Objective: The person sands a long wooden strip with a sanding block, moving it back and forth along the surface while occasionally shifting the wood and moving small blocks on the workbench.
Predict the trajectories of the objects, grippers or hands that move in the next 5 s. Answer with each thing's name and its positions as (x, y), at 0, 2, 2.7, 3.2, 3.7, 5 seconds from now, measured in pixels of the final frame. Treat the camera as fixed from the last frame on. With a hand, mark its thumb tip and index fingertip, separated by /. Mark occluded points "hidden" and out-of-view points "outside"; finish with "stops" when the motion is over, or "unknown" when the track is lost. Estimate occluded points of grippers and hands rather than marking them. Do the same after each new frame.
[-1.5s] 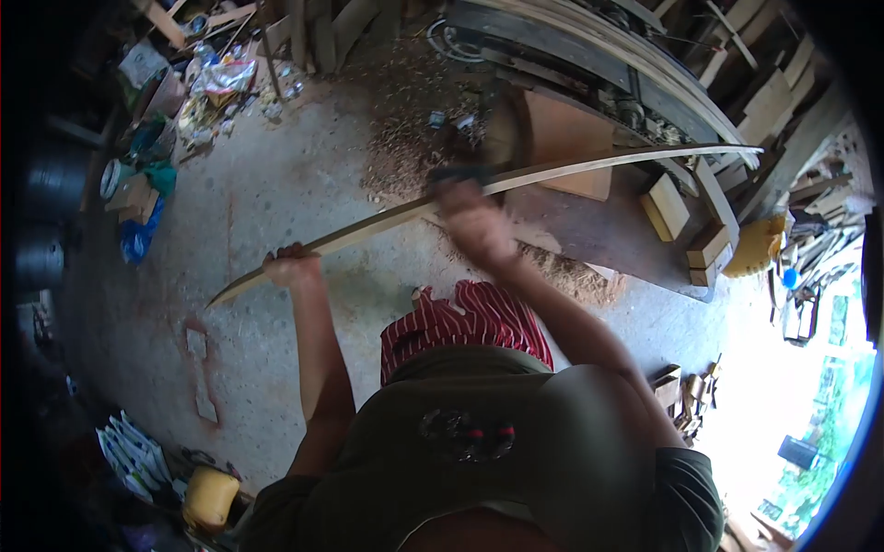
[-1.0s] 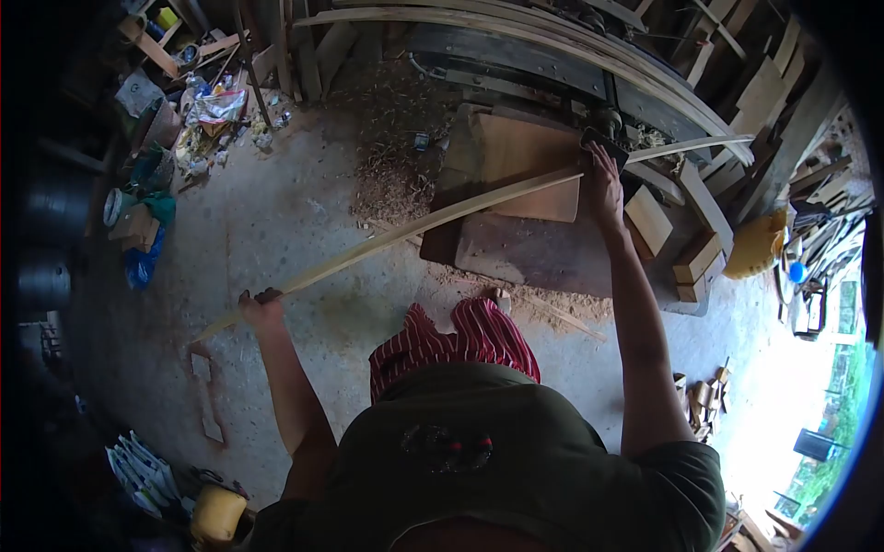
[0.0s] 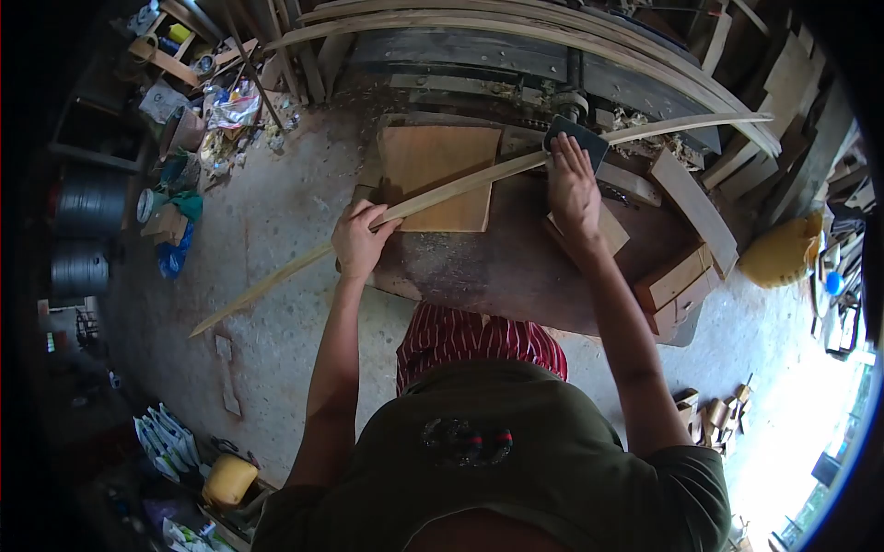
long thin wooden strip: (456, 188) (467, 184) (460, 180) (468, 176) (482, 180) (559, 161)
dark square sanding block: (576, 145) (631, 132) (641, 136) (553, 141) (540, 152) (697, 133)
left hand: (396, 221)/(384, 209) (397, 222)/(385, 209) (390, 219)/(382, 194) (397, 206)/(389, 190) (446, 194)/(438, 171) (481, 178)/(469, 165)
right hand: (554, 172)/(548, 143) (602, 143)/(601, 122) (623, 148)/(623, 131) (544, 174)/(539, 149) (549, 180)/(541, 160) (687, 147)/(685, 135)

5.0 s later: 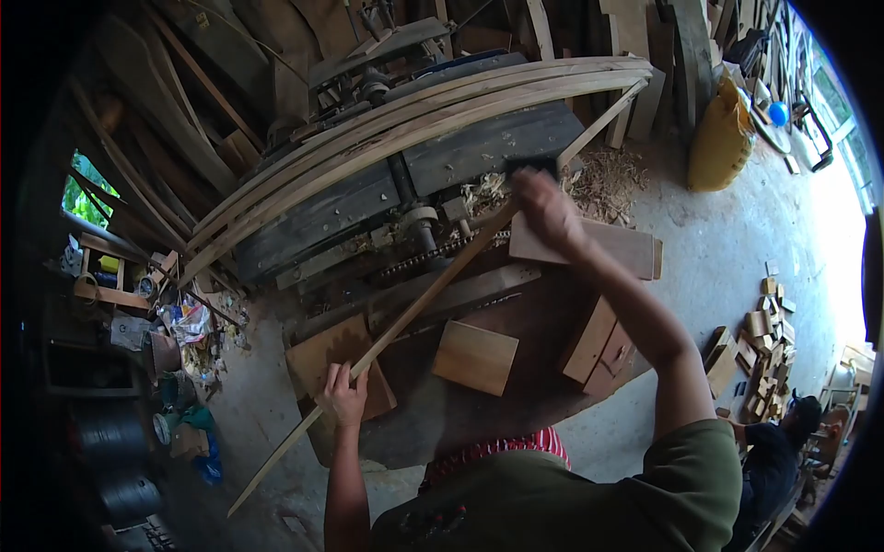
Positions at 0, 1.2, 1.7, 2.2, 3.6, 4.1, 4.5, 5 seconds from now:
long thin wooden strip: (421, 304) (445, 266) (431, 270) (442, 265) (415, 320) (368, 356) (357, 348) (363, 343)
dark square sanding block: (532, 171) (559, 138) (560, 138) (605, 109) (576, 183) (569, 202) (557, 211) (469, 269)
left hand: (364, 368)/(349, 364) (353, 353)/(335, 364) (323, 336)/(323, 351) (321, 340)/(324, 354) (344, 384)/(336, 380) (343, 383)/(329, 366) (345, 366)/(333, 354) (344, 367)/(331, 357)
right hand: (531, 196)/(521, 185) (553, 164)/(545, 144) (562, 160)/(552, 143) (597, 129)/(592, 112) (568, 218)/(560, 189) (555, 230)/(549, 203) (543, 233)/(540, 210) (459, 295)/(443, 278)

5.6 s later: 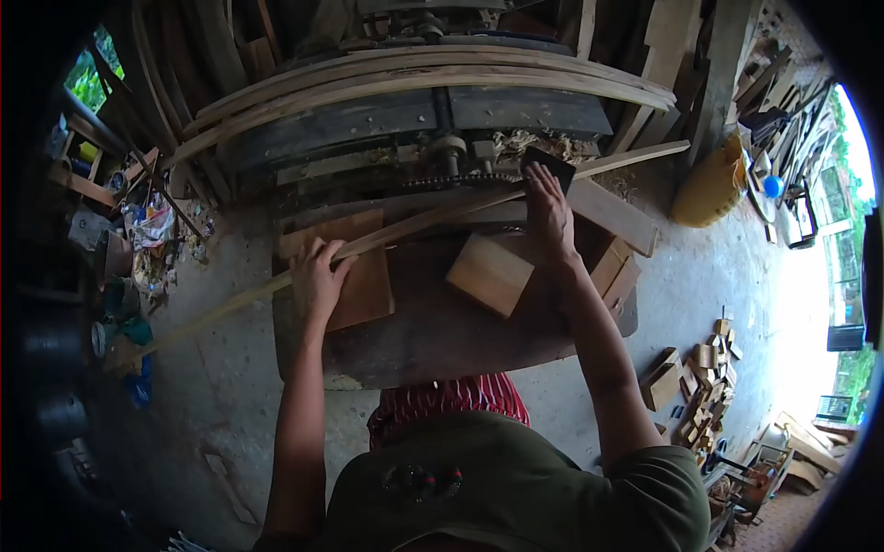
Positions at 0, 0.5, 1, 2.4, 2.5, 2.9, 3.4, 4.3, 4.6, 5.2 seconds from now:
long thin wooden strip: (407, 228) (467, 207) (471, 209) (447, 215) (423, 222) (395, 233) (375, 241) (363, 246) (397, 232) (334, 258)
dark square sanding block: (548, 171) (633, 150) (643, 142) (635, 141) (658, 141) (594, 145) (463, 188) (509, 182) (344, 245) (334, 248)
left hand: (350, 258)/(340, 245) (389, 244)/(367, 236) (386, 243)/(361, 241) (386, 247)/(361, 236) (388, 248)/(362, 238) (390, 249)/(362, 242) (380, 254)/(353, 232) (257, 312)/(248, 304) (257, 310)/(247, 302) (192, 320)/(198, 322)
right hand: (525, 198)/(516, 174) (614, 164)/(612, 146) (637, 157)/(633, 140) (645, 146)/(635, 135) (656, 142)/(648, 133) (595, 157)/(588, 142) (457, 217)/(447, 195) (481, 207)/(473, 186) (350, 274)/(334, 252) (348, 273)/(332, 253)

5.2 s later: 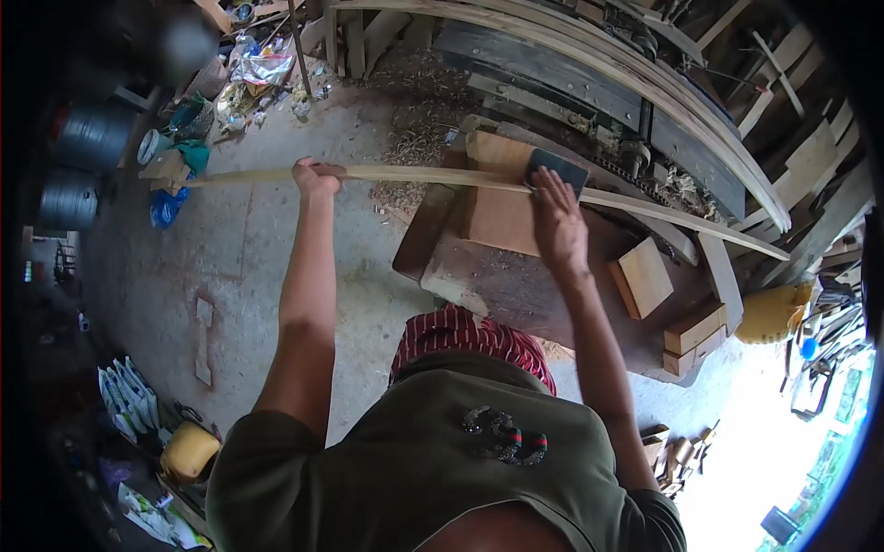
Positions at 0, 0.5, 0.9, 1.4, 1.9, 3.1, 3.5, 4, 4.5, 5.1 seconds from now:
long thin wooden strip: (497, 181) (512, 194) (488, 190) (514, 197) (589, 204) (531, 232) (535, 226) stops
dark square sanding block: (555, 175) (458, 175) (624, 202) (629, 206) (571, 212) (661, 275) (688, 276) (597, 239) (642, 256) (612, 245)
left hand: (303, 156)/(311, 162) (293, 172)/(307, 177) (291, 173)/(306, 179) (288, 183)/(310, 182) (279, 181)/(299, 180) (370, 166)/(376, 167) (334, 161)/(363, 158) (359, 149)/(367, 154) (329, 156)/(371, 151) (325, 160)/(370, 155)
right hand: (554, 205)/(549, 178) (452, 213)/(447, 186) (592, 218)/(592, 190) (615, 218)/(612, 204) (600, 207)/(583, 201) (656, 291)/(659, 269) (672, 294)/(678, 272) (587, 264)/(591, 235) (623, 277)/(631, 253) (601, 274)/(605, 247)

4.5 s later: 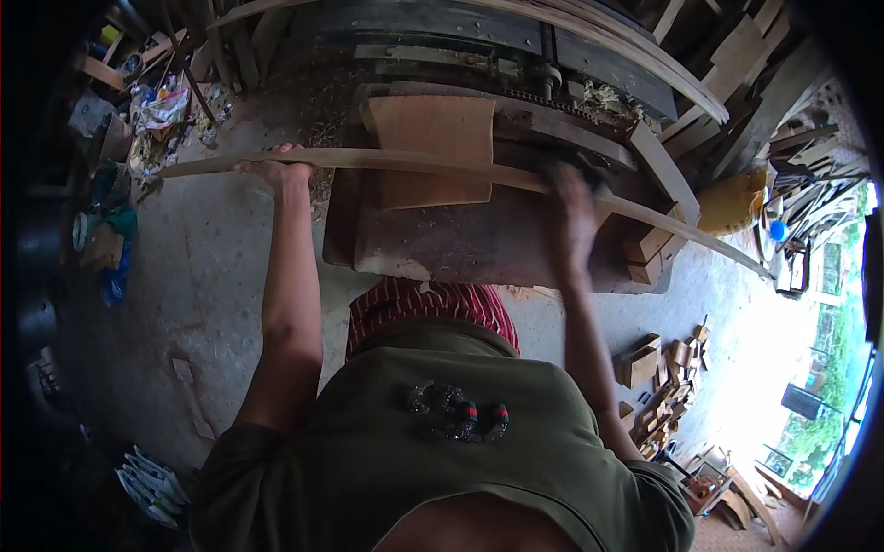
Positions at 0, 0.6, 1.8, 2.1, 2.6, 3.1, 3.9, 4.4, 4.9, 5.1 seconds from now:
long thin wooden strip: (456, 168) (461, 173) (501, 172) (481, 167) (424, 176) (412, 173) (381, 176) (364, 198) (366, 196) (385, 192)
dark square sanding block: (573, 172) (536, 170) (671, 191) (691, 161) (641, 170) (554, 162) (417, 162) (374, 183) (215, 224) (275, 208)
left hand: (233, 174)/(272, 154) (230, 179)/(271, 158) (254, 170)/(289, 155) (277, 163)/(305, 153) (219, 193)/(230, 185) (194, 203)/(208, 189) (183, 213)/(200, 196) (196, 240)/(211, 220) (198, 234)/(220, 211) (200, 235)/(221, 211)
right hand: (559, 200)/(560, 173) (534, 202)/(529, 173) (684, 200)/(677, 188) (684, 183)/(683, 169) (628, 190)/(630, 168) (546, 192)/(546, 160) (423, 194)/(390, 165) (387, 212)/(344, 193) (238, 245)/(212, 236) (294, 234)/(255, 226)

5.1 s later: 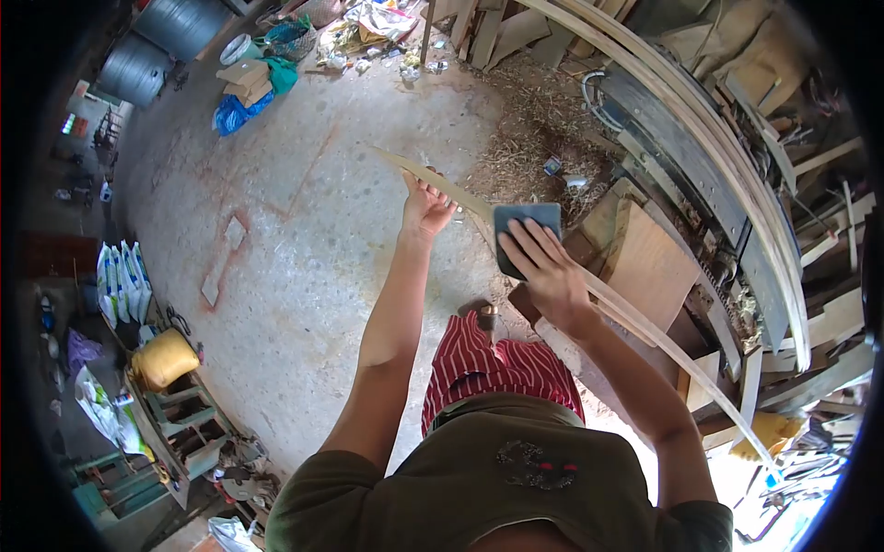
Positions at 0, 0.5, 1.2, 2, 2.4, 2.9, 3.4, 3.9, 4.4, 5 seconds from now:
long thin wooden strip: (587, 280) (579, 274) (603, 295) (621, 306) (622, 306) (628, 316) (653, 330) (640, 316) (638, 323) (657, 335)
dark square sanding block: (528, 235) (438, 182) (623, 300) (665, 320) (711, 377) (695, 371) (723, 393) (724, 404) (689, 366) (700, 368)
left hand: (399, 170)/(433, 167) (410, 174)/(440, 167) (419, 151)/(439, 173) (433, 147)/(462, 167) (466, 162)/(478, 185) (449, 168)/(471, 193) (497, 192)/(520, 216) (494, 189)/(516, 214) (488, 204)/(522, 226) (488, 197)/(518, 225)
right hand: (523, 268)/(499, 232) (448, 222)/(424, 191) (614, 338)/(615, 298) (643, 342)/(656, 310) (682, 385)/(701, 359) (674, 381)/(693, 356) (702, 405)/(723, 385) (708, 412)/(724, 391) (671, 389)/(688, 362) (676, 387)/(694, 364)

